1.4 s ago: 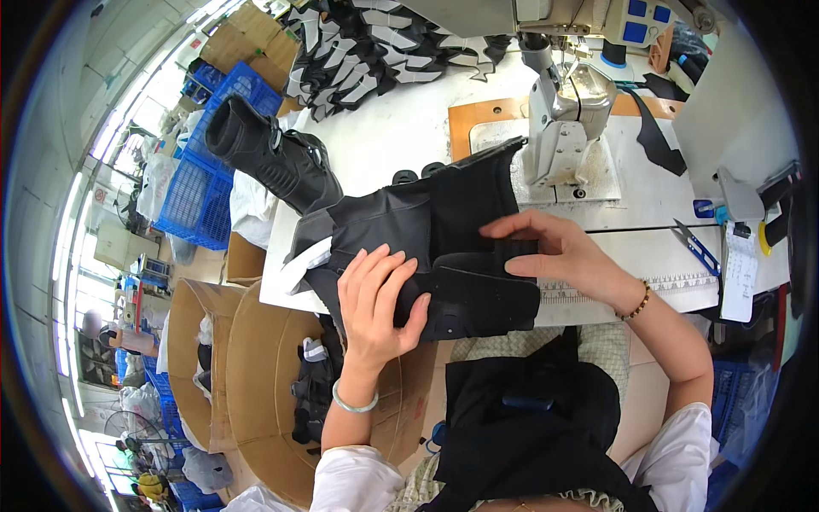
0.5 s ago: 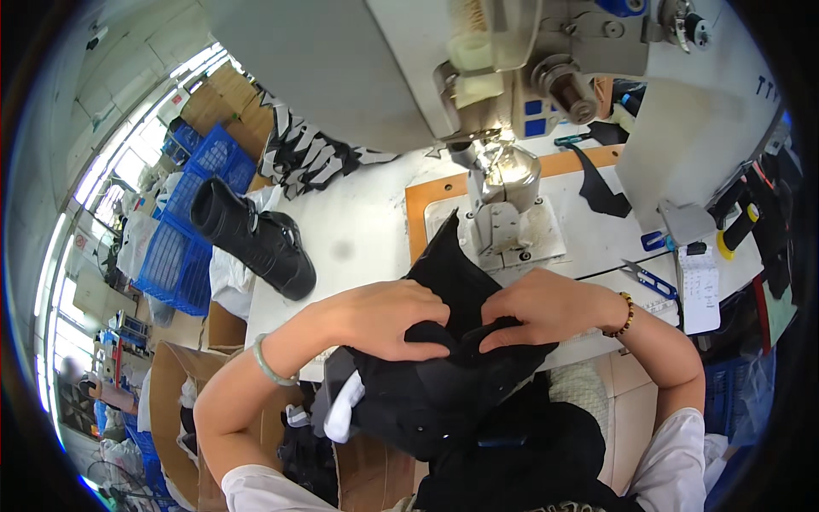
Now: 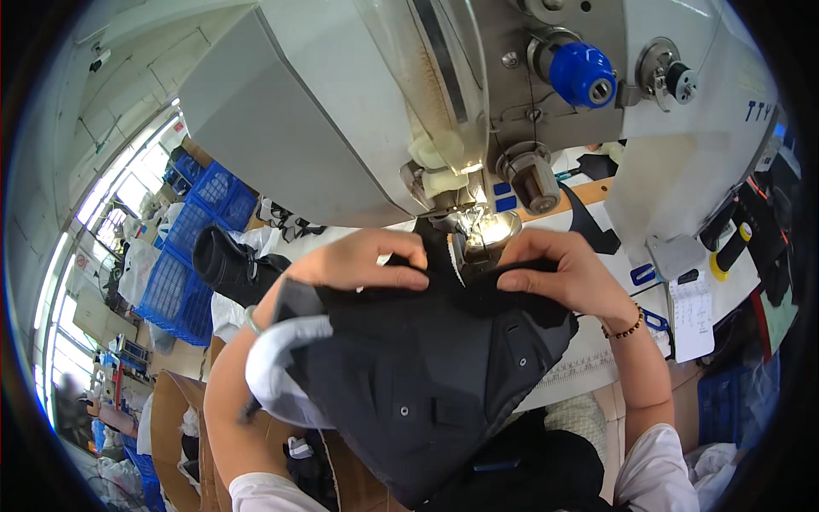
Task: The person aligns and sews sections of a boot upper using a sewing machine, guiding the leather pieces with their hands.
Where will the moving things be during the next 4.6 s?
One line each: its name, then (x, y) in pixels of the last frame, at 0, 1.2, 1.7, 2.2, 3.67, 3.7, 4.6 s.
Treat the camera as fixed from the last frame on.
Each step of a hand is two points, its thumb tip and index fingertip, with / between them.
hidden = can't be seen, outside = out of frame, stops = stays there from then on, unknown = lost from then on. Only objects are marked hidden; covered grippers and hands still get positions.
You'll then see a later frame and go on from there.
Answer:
black leather boot upper: (416, 365) (413, 329) (413, 327) (427, 304) (418, 241) stops
left hand: (416, 287)/(417, 276) (367, 177)/(369, 167) (247, 253)/(245, 239) (366, 301)/(356, 266) (450, 315)/(430, 254) (456, 317)/(444, 263) (425, 288)/(447, 244)
right hand: (501, 289)/(504, 269) (515, 260)/(534, 249) (502, 262)/(524, 239) (509, 270)/(491, 243) (490, 189)/(492, 206) (492, 187)/(494, 206) (533, 213)/(532, 195)

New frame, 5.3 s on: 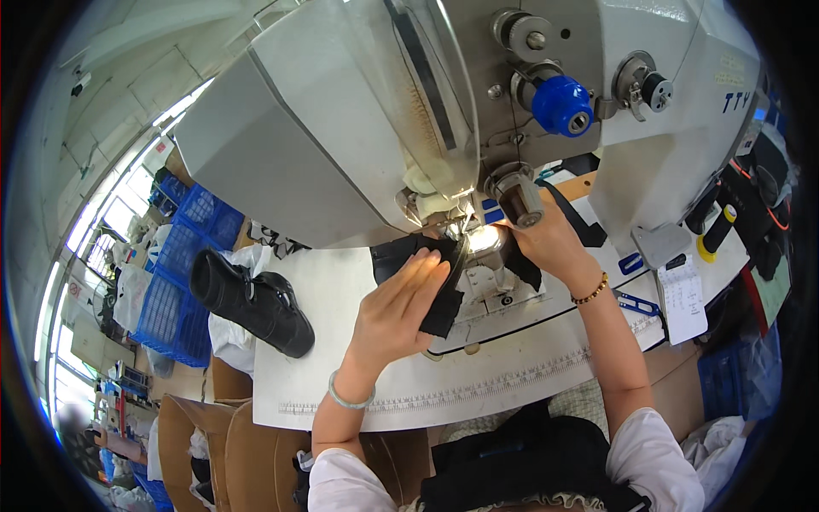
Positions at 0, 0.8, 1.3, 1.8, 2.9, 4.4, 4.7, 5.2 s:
black leather boot upper: (403, 252) (414, 268) (414, 269) (412, 267) (413, 265) (414, 268) (413, 267) (404, 271)
left hand: (428, 297)/(442, 266) (441, 312)/(452, 281) (443, 332)/(456, 284) (450, 329)/(459, 283) (444, 314)/(465, 278) (440, 326)/(461, 283) (439, 322)/(464, 283) (422, 319)/(454, 280)
right hand: (510, 222)/(494, 215) (504, 235)/(492, 222) (510, 237)/(498, 221) (511, 242)/(497, 224) (514, 244)/(505, 228) stops

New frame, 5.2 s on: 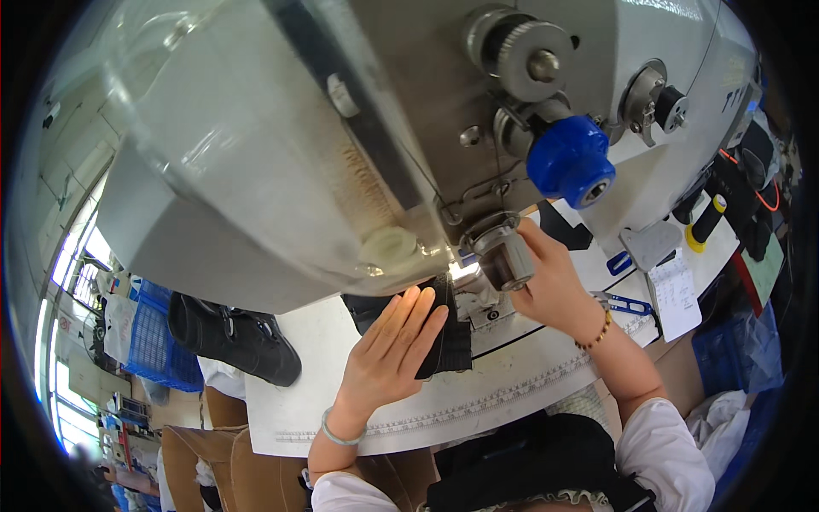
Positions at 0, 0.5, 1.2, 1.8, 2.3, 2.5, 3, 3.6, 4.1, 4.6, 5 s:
black leather boot upper: (384, 302) (393, 283) (383, 299) (376, 300) (378, 292) (379, 285) (383, 292) (389, 302) (396, 291) stops
left hand: (409, 348)/(438, 307) (433, 359)/(441, 309) (441, 339)/(448, 299) (434, 337)/(443, 295) (422, 329)/(438, 298) (419, 324)/(435, 296) (434, 320)/(432, 298) (454, 318)/(443, 295) (460, 370)/(441, 328) (411, 350)/(432, 327) (409, 350)/(432, 327)
right hand: (502, 259)/(491, 244) (445, 327)/(448, 323) (450, 337)/(446, 325) (451, 344)/(437, 325) (432, 347)/(419, 325) (425, 344)/(416, 327) (438, 340)/(424, 313) (460, 341)/(443, 311) (474, 351)/(459, 327) (474, 360)/(457, 347) (474, 344)/(459, 336)

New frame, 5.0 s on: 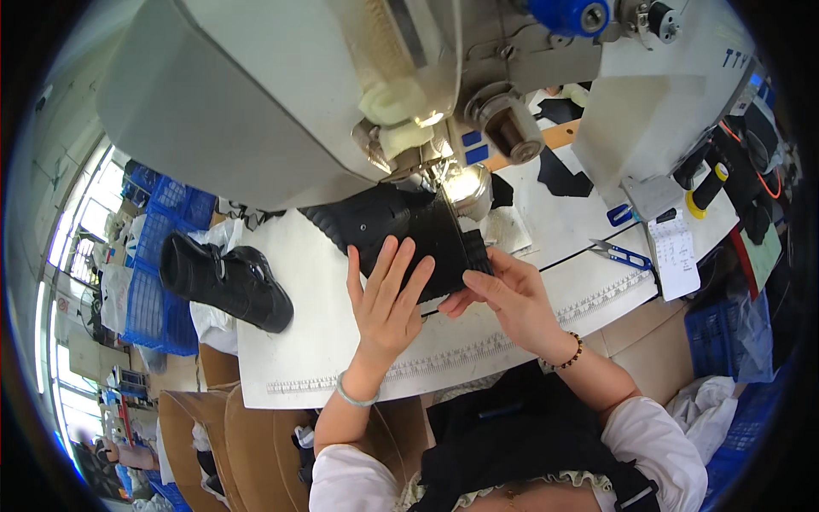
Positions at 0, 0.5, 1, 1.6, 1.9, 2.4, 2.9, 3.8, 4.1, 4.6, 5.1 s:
left hand: (402, 285)/(427, 257) (414, 290)/(420, 258) (449, 299)/(459, 272) (426, 269)/(454, 280) (428, 273)/(449, 276) (427, 273)/(448, 277) (417, 275)/(450, 294) (427, 273)/(453, 307) (422, 276)/(455, 292) (423, 274)/(454, 289) (430, 274)/(458, 307)
right hand: (471, 275)/(454, 268) (466, 265)/(459, 265) (474, 259)/(463, 257) (482, 253)/(476, 272) (480, 244)/(472, 273) (480, 246)/(472, 271) (462, 253)/(458, 262) (473, 252)/(462, 258) (473, 258)/(458, 261) (461, 258)/(460, 263) (466, 245)/(464, 251)

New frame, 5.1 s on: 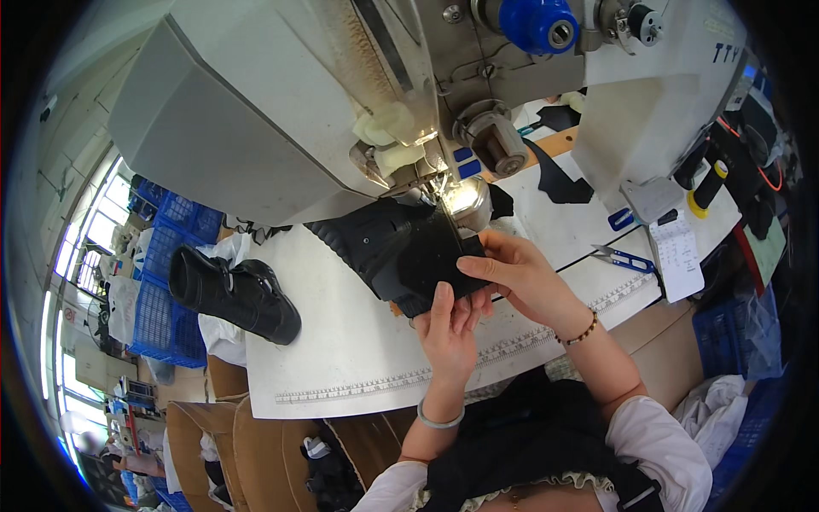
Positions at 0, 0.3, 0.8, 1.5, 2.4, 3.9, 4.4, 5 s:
left hand: (432, 284)/(461, 316) (430, 285)/(458, 316) (433, 282)/(460, 313) (426, 291)/(427, 255) (425, 265)/(433, 228) (447, 257)/(447, 256) (442, 263)/(449, 256) (443, 247)/(442, 241)
right hand: (465, 255)/(465, 261) (459, 254)/(467, 267) (458, 254)/(465, 266) (456, 254)/(453, 263) (450, 245)/(452, 258) (479, 233)/(477, 252) (484, 249)/(469, 234) (487, 241)/(468, 220)

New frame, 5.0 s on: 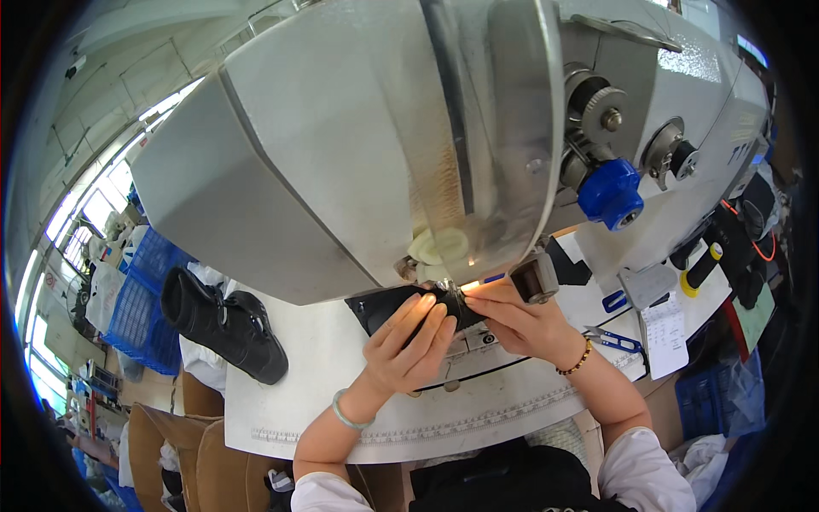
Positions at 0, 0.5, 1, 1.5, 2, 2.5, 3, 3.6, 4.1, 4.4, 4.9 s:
black leather boot upper: (386, 305) (381, 306) (378, 303) (378, 305) (373, 302) (371, 301) (373, 305) (373, 305) (378, 312) (373, 306) (369, 299)
left hand: (447, 325)/(448, 321) (446, 320)/(446, 319) (443, 310)/(443, 309) (442, 312)/(445, 309) (443, 309)/(440, 300) (440, 314)/(443, 303) (439, 310)/(440, 304) (435, 306)/(434, 302) (433, 314)/(435, 312) (431, 306)/(433, 304) (428, 307)/(434, 295)
right hand: (489, 322)/(475, 303) (482, 330)/(474, 313) (476, 323)/(473, 306) (473, 326)/(474, 308) (472, 318)/(469, 301) (468, 314)/(463, 298) (475, 316)/(469, 298) (485, 308)/(487, 296) (487, 305)/(497, 298) (483, 298)/(491, 294) (486, 288)/(495, 276)

